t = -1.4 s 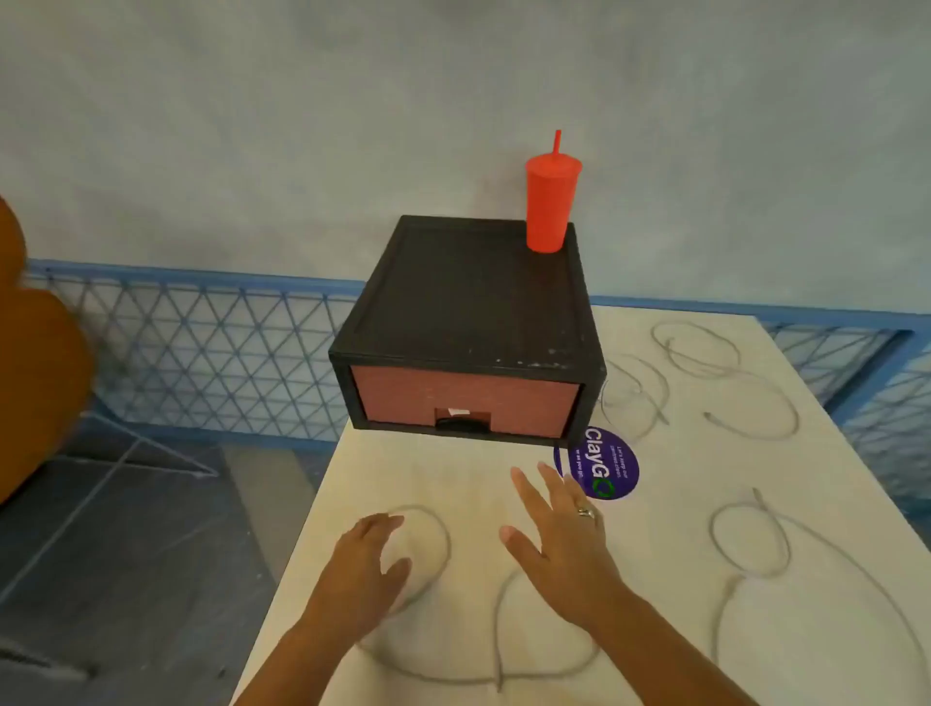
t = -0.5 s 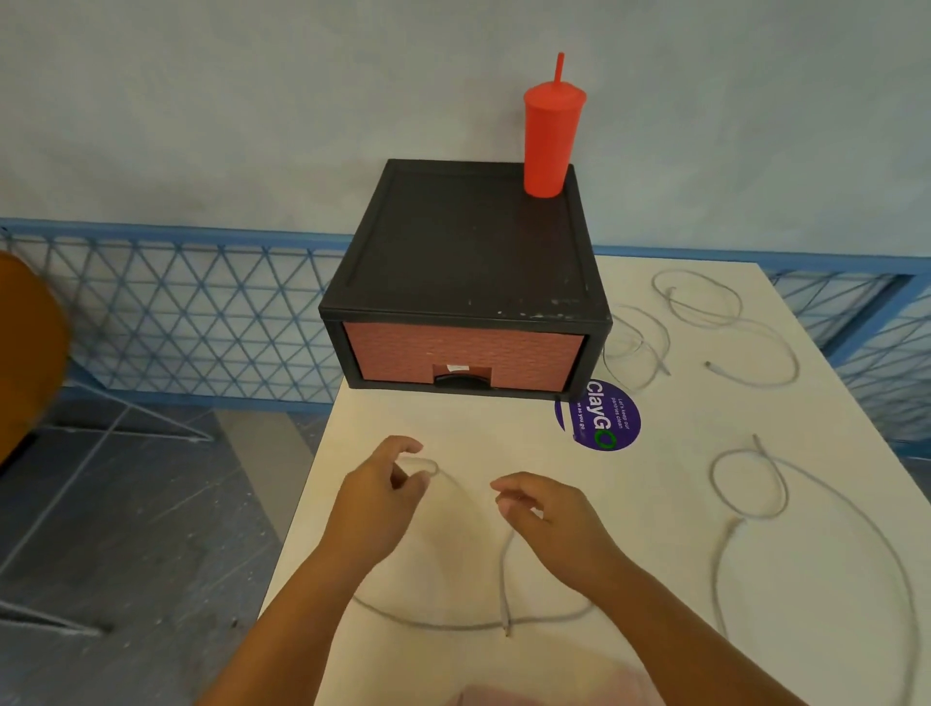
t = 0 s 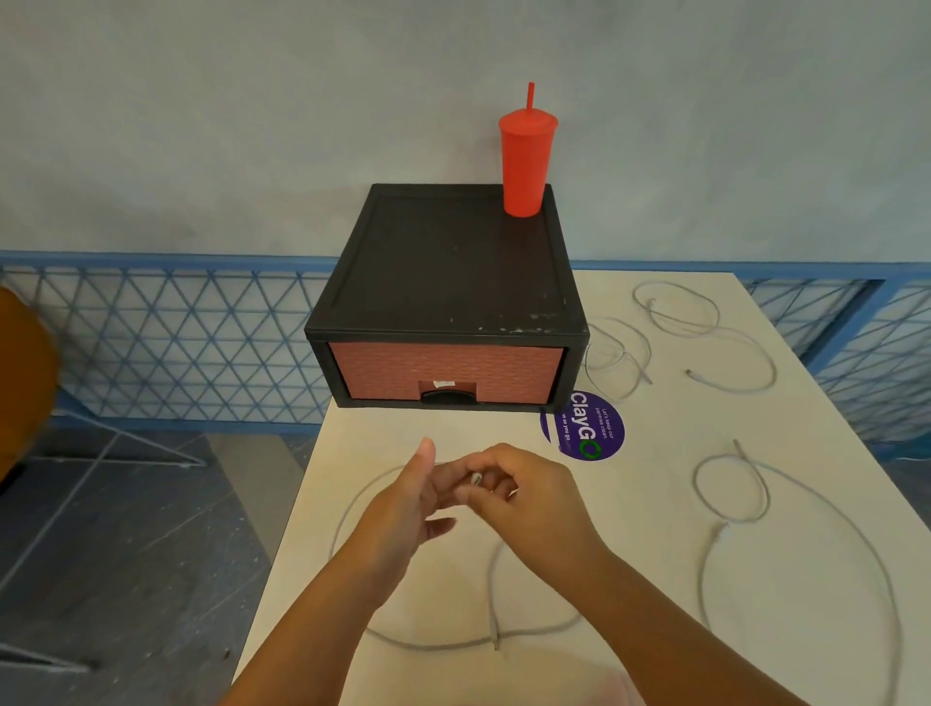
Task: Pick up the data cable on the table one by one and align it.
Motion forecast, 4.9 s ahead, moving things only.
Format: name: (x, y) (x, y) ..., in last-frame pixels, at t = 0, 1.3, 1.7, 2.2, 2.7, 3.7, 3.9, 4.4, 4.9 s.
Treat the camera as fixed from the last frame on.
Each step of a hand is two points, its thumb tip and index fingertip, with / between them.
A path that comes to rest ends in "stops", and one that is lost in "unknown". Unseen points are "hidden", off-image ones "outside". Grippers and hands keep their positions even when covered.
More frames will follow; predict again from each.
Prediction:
grey data cable: (436, 646) (591, 641) (718, 606) (675, 508) (652, 471) (647, 458) (662, 465) (722, 509) (736, 551)
grey data cable: (873, 553) (873, 553) (873, 553) (873, 553) (839, 466) (859, 394) (905, 403) outside outside
left hand: (427, 438)/(490, 454) (546, 426)/(553, 462) (636, 433)/(655, 457) (716, 436)/(739, 448) (703, 416)/(697, 402) (686, 404)/(707, 407) (714, 402)/(736, 402) (751, 420)/(764, 402) (779, 453)/(776, 429)
right hand: (458, 480)/(451, 459) (591, 453)/(584, 447) (747, 466)/(733, 467) (819, 466)/(812, 458) (753, 449)/(738, 438) (758, 419)/(750, 411) (766, 412)/(764, 408) (764, 429)/(776, 446) (751, 457)/(747, 452)

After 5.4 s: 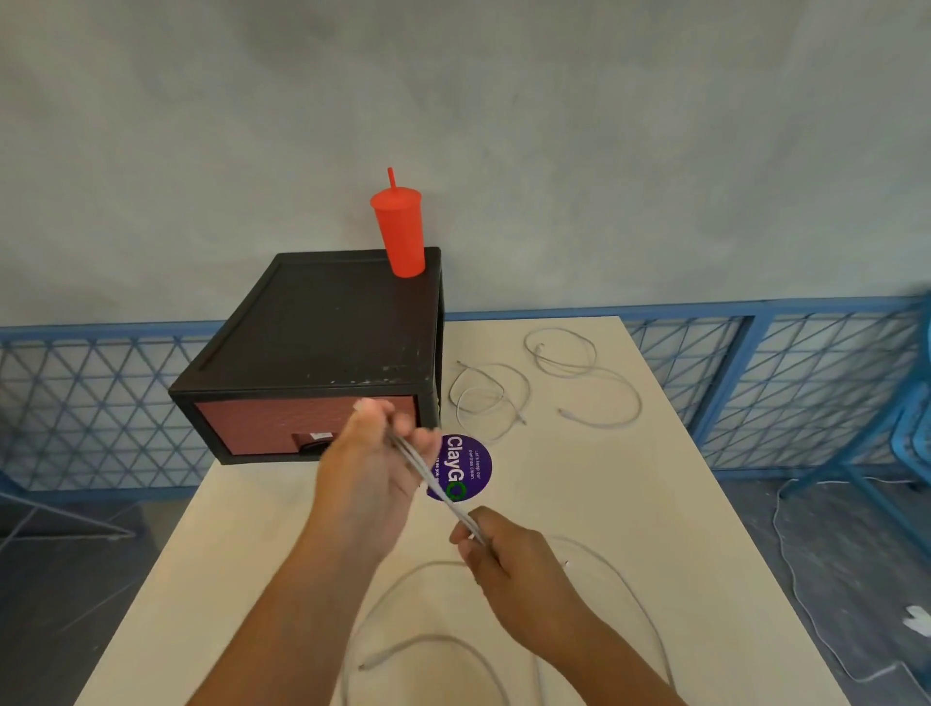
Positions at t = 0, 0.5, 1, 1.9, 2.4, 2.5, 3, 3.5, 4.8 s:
grey data cable: (386, 594) (455, 571) (476, 522) (487, 436) (487, 425) (486, 424) (489, 427) (493, 442) (476, 447)
grey data cable: (618, 579) (623, 531) (486, 447) (516, 431) (520, 423) (520, 422) (521, 427) (544, 433) (599, 516)
grey data cable: (582, 371) (582, 371) (582, 371) (582, 371) (582, 371) (585, 367) (586, 363) (585, 344) (574, 381)
left hand: (381, 393)/(401, 406) (332, 376)/(364, 374) (401, 366)/(425, 374) (474, 367)/(492, 373) (474, 365)/(492, 368) (473, 364)/(491, 367) (475, 367)/(493, 370) (488, 371)/(501, 380) (471, 386)/(498, 406)
right hand: (462, 534)/(452, 548) (503, 470)/(496, 476) (529, 481)/(503, 474) (519, 408)/(520, 401) (535, 370)/(538, 364) (540, 370)/(539, 366) (541, 386)/(538, 382) (543, 370)/(533, 369) (471, 454)/(461, 470)

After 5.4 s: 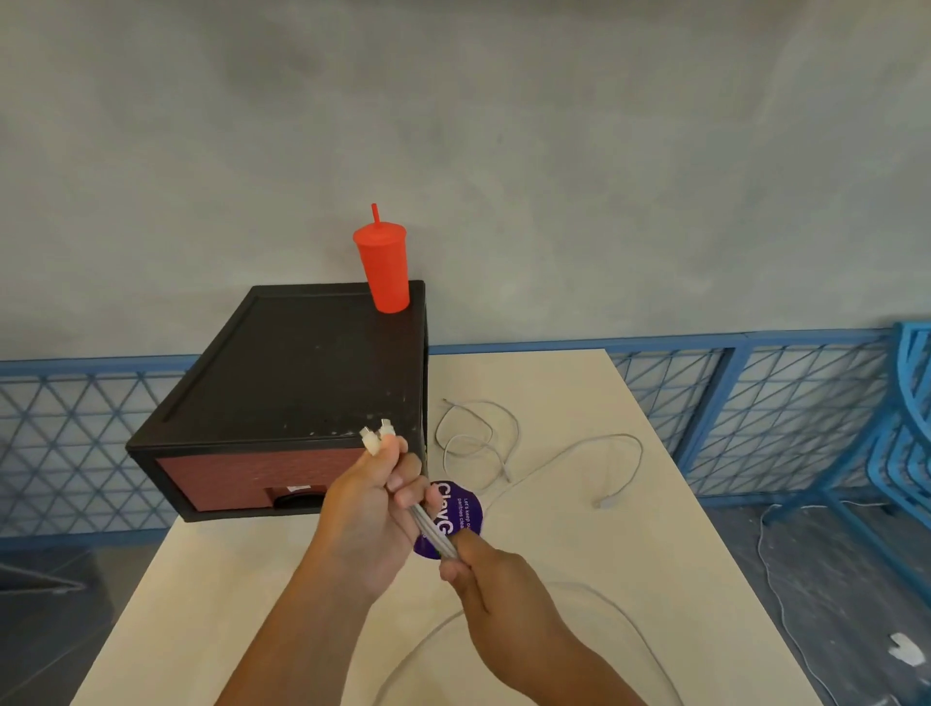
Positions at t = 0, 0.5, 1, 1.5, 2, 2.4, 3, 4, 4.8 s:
grey data cable: (433, 534) (430, 486) (447, 468) (438, 450) (444, 458) (461, 489) (480, 544) (447, 510) (399, 536)
grey data cable: (611, 606) (575, 538) (487, 472) (462, 453) (475, 461) (492, 488) (490, 563) (447, 510) (399, 536)
grey data cable: (560, 454) (535, 414) (533, 380) (524, 377) (534, 376) (578, 386) (586, 431) (567, 478) (537, 495)
thin white data cable: (477, 437) (477, 437) (477, 437) (477, 437) (479, 441) (488, 421) (505, 522) (516, 453) (399, 534)
left hand: (395, 434)/(413, 448) (382, 405)/(415, 419) (407, 381)/(427, 385) (424, 402)/(439, 387) (435, 404)/(457, 408) (439, 417)/(461, 425) (469, 440)/(493, 443) (422, 424)/(444, 461) (322, 524)/(346, 524)
right hand: (436, 554)/(449, 573) (426, 507)/(438, 526) (464, 414)/(461, 418) (470, 415)/(471, 409) (503, 427)/(505, 426) (510, 367)/(505, 375) (492, 457)/(488, 466) (431, 517)/(433, 543) (453, 542)/(467, 527)

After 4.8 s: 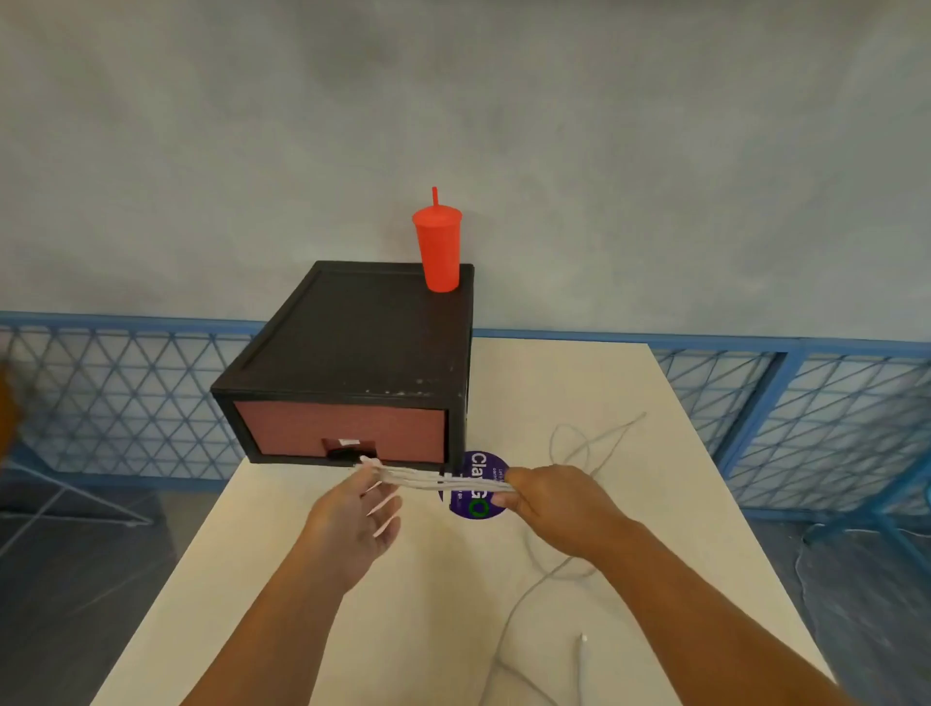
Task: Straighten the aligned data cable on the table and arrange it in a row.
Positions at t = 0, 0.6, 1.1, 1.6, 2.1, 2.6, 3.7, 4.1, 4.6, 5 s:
grey data cable: (444, 482) (430, 535) (401, 563) (385, 586) (377, 591) (395, 591) (428, 571) (449, 509) (454, 514) (475, 491)
grey data cable: (444, 482) (430, 535) (401, 563) (385, 586) (377, 591) (395, 591) (428, 571) (449, 509) (454, 514) (475, 491)
grey data cable: (575, 454) (528, 483) (516, 508) (528, 526) (538, 545) (536, 548) (546, 547) (449, 509) (454, 514) (475, 491)
thin white data cable: (444, 482) (419, 527) (384, 551) (368, 575) (360, 579) (373, 578) (406, 554) (426, 495) (436, 501) (462, 476)
left hand: (378, 463)/(398, 467) (410, 539)/(407, 554) (365, 526)/(339, 558) (289, 553)/(281, 561) (267, 582)/(255, 589) (349, 622)/(347, 583) (409, 564)/(405, 571) (416, 498)/(403, 519) (394, 497)/(382, 511) (398, 475)/(387, 489)
right hand: (493, 490)/(505, 482) (442, 537)/(463, 547) (436, 580)/(459, 579) (431, 591)/(456, 602) (440, 599)/(448, 593) (431, 595)/(451, 592) (443, 570)/(463, 574) (472, 524)/(485, 512) (511, 521)/(530, 543) (553, 498)/(572, 522)

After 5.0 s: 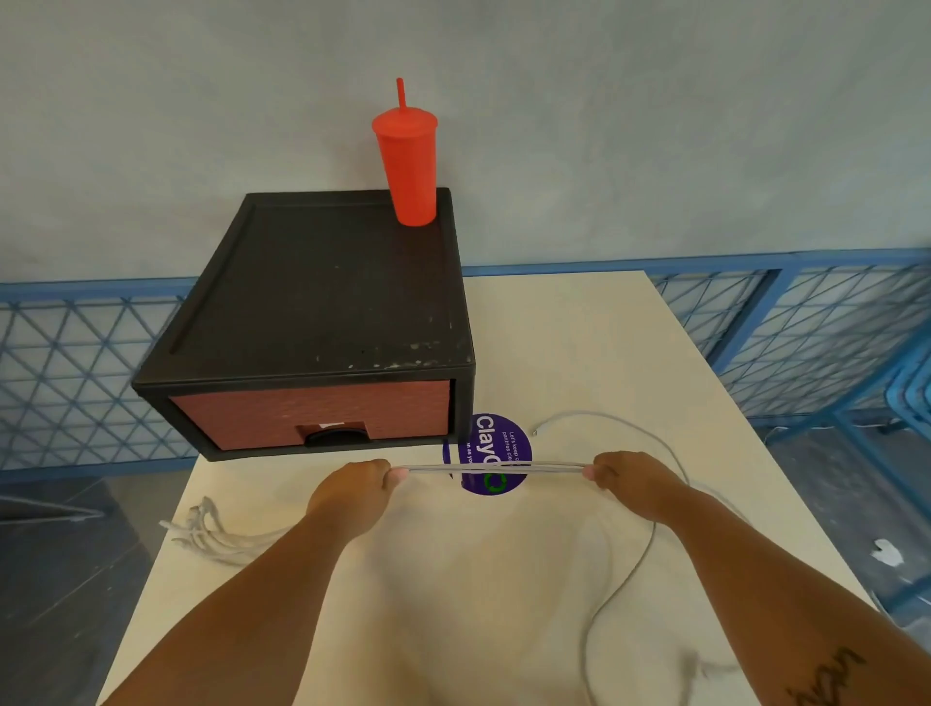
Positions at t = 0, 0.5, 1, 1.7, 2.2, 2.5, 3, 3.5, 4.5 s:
grey data cable: (495, 467) (492, 480) (532, 474) (496, 475) (560, 423) (560, 424) (555, 410) (552, 416) (539, 419)
grey data cable: (495, 467) (492, 480) (532, 474) (496, 475) (560, 423) (560, 424) (555, 410) (552, 416) (539, 419)
grey data cable: (495, 467) (492, 480) (532, 474) (496, 475) (560, 423) (560, 424) (555, 410) (552, 416) (539, 419)
thin white data cable: (495, 467) (492, 480) (533, 479) (497, 482) (560, 423) (560, 424) (555, 410) (552, 420) (538, 438)
left hand: (401, 460)/(387, 474) (385, 491)/(396, 481) (498, 491)/(512, 456) (565, 471)/(574, 464) (523, 421)/(522, 434) (504, 423)/(502, 432) (489, 421)/(483, 428) (500, 440)/(485, 431) (627, 406)/(612, 405)
right hand: (585, 464)/(610, 491) (584, 476)/(594, 488) (582, 479)/(586, 484) (588, 465)/(585, 482) (610, 426)/(623, 447) (621, 426)/(640, 443) (641, 396)/(658, 417) (650, 402)/(648, 411) (637, 413)/(644, 424)

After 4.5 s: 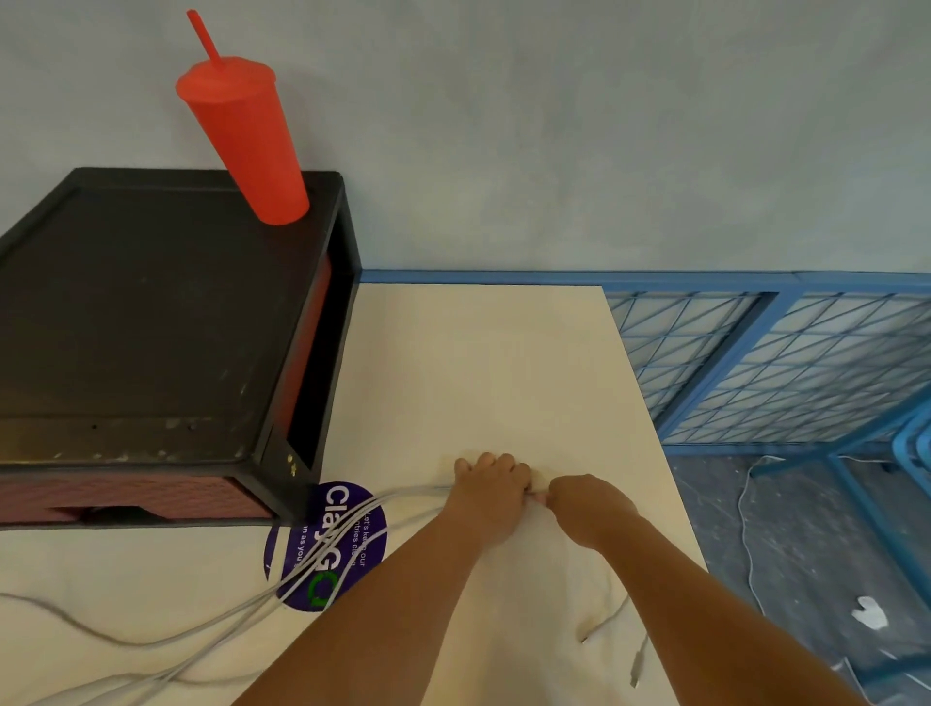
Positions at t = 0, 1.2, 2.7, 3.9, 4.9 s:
grey data cable: (415, 492) (503, 463) (449, 480) (387, 518) (387, 518)
grey data cable: (415, 492) (503, 463) (449, 480) (387, 518) (387, 518)
grey data cable: (415, 492) (503, 463) (449, 480) (387, 518) (387, 518)
thin white data cable: (407, 518) (504, 462) (450, 481) (381, 536) (381, 536)
left hand: (527, 485)/(515, 477) (450, 444)/(448, 446) (380, 482)/(370, 488) (297, 629)/(278, 569) outside
right hand: (545, 490)/(557, 501) (581, 496)/(594, 521) (650, 523)/(652, 531) (660, 640)/(730, 592) outside

